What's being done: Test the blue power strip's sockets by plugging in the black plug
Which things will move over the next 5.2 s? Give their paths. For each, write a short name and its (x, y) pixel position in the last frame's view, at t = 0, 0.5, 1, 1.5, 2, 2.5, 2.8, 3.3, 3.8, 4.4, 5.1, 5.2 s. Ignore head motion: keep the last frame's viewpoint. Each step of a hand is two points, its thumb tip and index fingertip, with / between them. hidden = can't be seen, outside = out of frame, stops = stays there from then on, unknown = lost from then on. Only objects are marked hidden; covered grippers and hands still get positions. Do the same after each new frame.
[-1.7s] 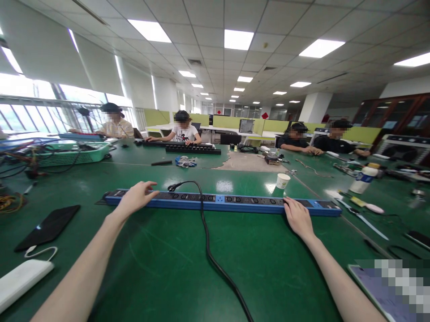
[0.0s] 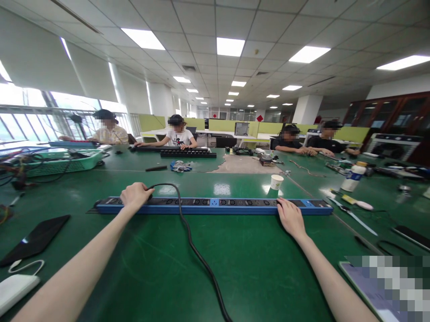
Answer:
black plug with power cord: (146, 190) (149, 190) (150, 192) (148, 192) (150, 191) (149, 191) (152, 193) (150, 194) (157, 190) (160, 194) (162, 183) (176, 185)
left hand: (157, 189)/(148, 191) (159, 189)/(149, 191) (157, 189)/(149, 194) (154, 187)/(146, 190) (157, 189)/(152, 191) (156, 189)/(150, 192) (157, 193)/(152, 193) (155, 194)/(151, 193) (161, 190)/(157, 189) (164, 194)/(159, 193) (170, 184)/(166, 183) (179, 187)/(175, 185)

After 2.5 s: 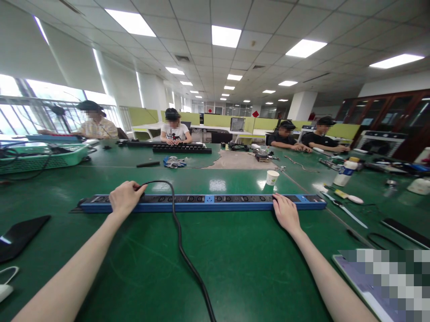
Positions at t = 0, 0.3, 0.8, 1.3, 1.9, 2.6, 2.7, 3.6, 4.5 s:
black plug with power cord: (139, 188) (141, 191) (139, 192) (147, 187) (150, 191) (153, 180) (167, 181) (170, 195) (180, 193)
left hand: (147, 186)/(140, 189) (148, 190)/(142, 190) (146, 191)/(141, 190) (152, 187)/(148, 185) (156, 191)/(150, 190) (161, 181)/(157, 179) (171, 183)/(167, 182) (172, 186)/(174, 191) (179, 194)/(181, 194)

